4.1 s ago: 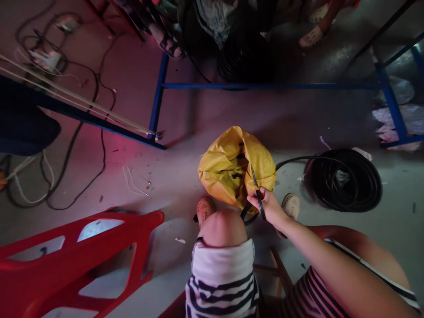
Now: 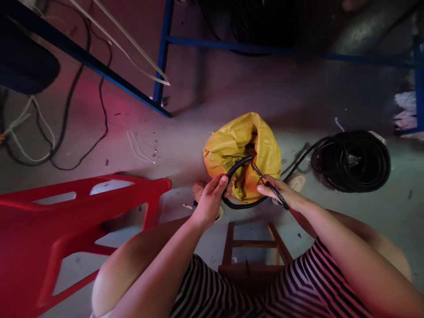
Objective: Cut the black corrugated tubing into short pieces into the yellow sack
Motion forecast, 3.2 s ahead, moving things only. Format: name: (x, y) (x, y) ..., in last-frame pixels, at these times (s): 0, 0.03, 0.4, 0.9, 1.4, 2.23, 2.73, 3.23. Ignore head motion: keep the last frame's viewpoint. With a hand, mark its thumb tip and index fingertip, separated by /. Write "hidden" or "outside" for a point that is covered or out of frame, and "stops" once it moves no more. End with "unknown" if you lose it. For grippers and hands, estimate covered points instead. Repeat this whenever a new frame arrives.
black-handled scissors: (266, 183) (265, 184) (261, 187) (260, 185) (260, 186) (258, 186) (254, 190) (252, 193)
black corrugated tubing: (235, 168) (235, 168) (243, 174) (242, 172) (242, 172) (242, 173) (239, 177) (237, 180)
left hand: (229, 175)/(235, 181) (231, 176)/(235, 182) (239, 179)/(242, 187) (238, 177)/(240, 186) (238, 176)/(240, 184) (240, 177)/(240, 186) (239, 182)/(233, 192) (238, 185)/(234, 194)
right hand: (255, 187)/(263, 190) (254, 188)/(262, 191) (249, 190)/(256, 192) (248, 189)/(255, 190) (248, 190)/(254, 192) (246, 188)/(253, 193) (242, 191)/(255, 201) (240, 197)/(253, 205)

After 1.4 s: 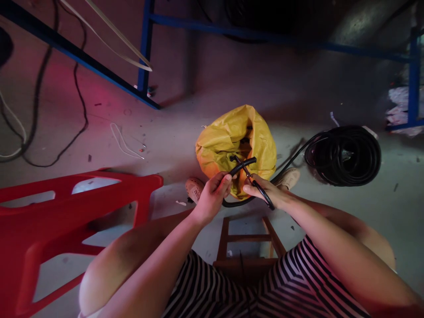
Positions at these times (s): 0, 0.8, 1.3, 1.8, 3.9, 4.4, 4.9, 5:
black-handled scissors: (254, 183) (252, 183) (249, 187) (247, 190) (252, 192) stops
black corrugated tubing: (237, 169) (236, 169) (234, 174) (231, 177) (238, 174) (238, 173) (241, 177) (241, 178)
left hand: (232, 173)/(234, 181) (234, 175)/(234, 183) (234, 179)/(227, 190) (232, 182)/(228, 191) (236, 176)/(232, 180) (236, 175)/(232, 179) (241, 181)/(234, 185) (242, 182)/(234, 186)
right hand: (242, 187)/(249, 189) (240, 186)/(247, 189) (236, 188)/(250, 198) (234, 194)/(248, 201) (238, 196)/(246, 194) unknown

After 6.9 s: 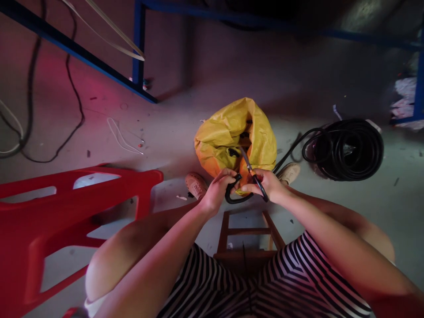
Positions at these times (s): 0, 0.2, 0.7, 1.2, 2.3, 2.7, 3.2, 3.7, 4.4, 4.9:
black-handled scissors: (254, 175) (255, 170) (285, 144) (275, 155) (254, 171) (253, 171) (253, 170) (253, 171) (250, 178) (251, 175)
black corrugated tubing: (232, 184) (236, 189) (251, 171) (236, 153) (230, 156) (231, 157) (231, 158) (231, 159) (228, 162) (225, 160)
left hand: (235, 179)/(234, 177) (241, 183)/(239, 177) (252, 188)/(251, 191) (227, 159)/(221, 170) (228, 162)/(221, 172) (228, 164)/(222, 174) (228, 165)/(222, 174) (229, 166)/(223, 175) (225, 168)/(219, 176) (222, 166)/(216, 174)
right hand: (239, 189)/(249, 185) (239, 187)/(245, 176) (260, 157)/(269, 149) (267, 150)/(267, 160) (242, 173)/(248, 182) (242, 172)/(248, 182) (242, 172)/(248, 182) (241, 171)/(251, 181) (239, 177)/(248, 188) (241, 173)/(249, 187)

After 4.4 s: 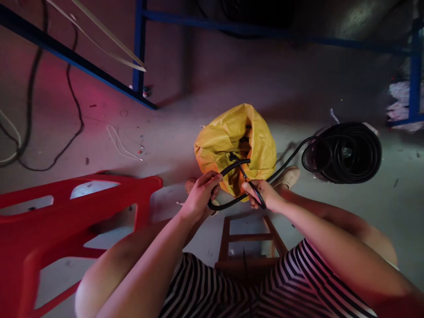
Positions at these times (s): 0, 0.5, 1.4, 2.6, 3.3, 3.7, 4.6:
black-handled scissors: (250, 184) (252, 181) (251, 189) (248, 190) (258, 174) (271, 159) (256, 183)
black corrugated tubing: (228, 169) (225, 167) (234, 172) (228, 175) (237, 199) (243, 171) (230, 168)
left hand: (226, 174)/(219, 183) (223, 173)/(217, 181) (233, 176)/(227, 186) (231, 177)/(222, 183) (241, 188)/(237, 187) unknown
right hand: (240, 184)/(249, 194) (242, 180)/(249, 193) (238, 194)/(245, 194) (237, 195)/(250, 201) (240, 189)/(247, 182) (256, 163)/(260, 167) (241, 189)/(253, 188)

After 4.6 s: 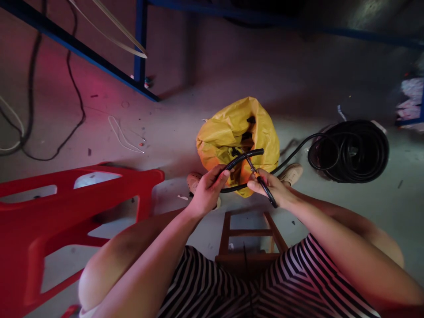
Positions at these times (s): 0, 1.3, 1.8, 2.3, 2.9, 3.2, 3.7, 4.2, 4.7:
left hand: (231, 170)/(233, 173) (235, 175)/(231, 182) (232, 175)/(226, 185) (231, 174)/(225, 184) (229, 173)/(228, 180) (229, 172)/(228, 179) (230, 170)/(226, 176) (234, 173)/(230, 179) (235, 173)/(230, 180)
right hand: (244, 184)/(255, 184) (244, 180)/(256, 186) (242, 182)/(254, 191) (241, 185)/(253, 193) (242, 187)/(253, 194) (244, 182)/(254, 193) (245, 187)/(251, 190) (243, 188)/(248, 191) (242, 188)/(242, 187)

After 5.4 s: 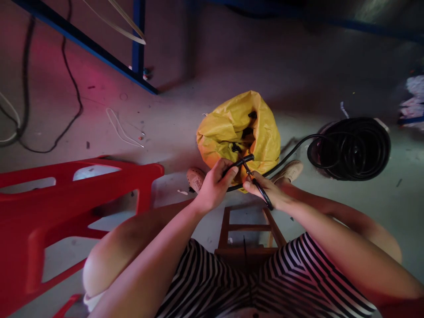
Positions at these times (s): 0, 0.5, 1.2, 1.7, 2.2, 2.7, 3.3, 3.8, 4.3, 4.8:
black-handled scissors: (254, 181) (255, 181) (253, 182) (253, 183) (261, 170) (292, 147) (305, 139) (300, 140) (273, 160) (257, 180)
black corrugated tubing: (238, 163) (239, 166) (237, 166) (237, 165) (242, 176) (255, 169) (257, 163) (253, 159) (241, 149) (233, 148)
left hand: (237, 168)/(232, 174) (239, 171)/(237, 176) (237, 171)/(235, 174) (236, 169)/(233, 174) (243, 181)/(239, 180) (250, 192)/(248, 192) (237, 180)/(232, 184) (238, 173)/(234, 176) (228, 163)/(226, 160) (225, 160)/(223, 159)
right hand: (242, 183)/(245, 184) (243, 184)/(241, 183) (242, 184)/(253, 196) (241, 187)/(253, 195) (242, 184)/(251, 181) (269, 155)/(274, 157) (280, 146)/(284, 148) (278, 145)/(283, 147) (269, 153)/(263, 167) (242, 187)/(247, 186)

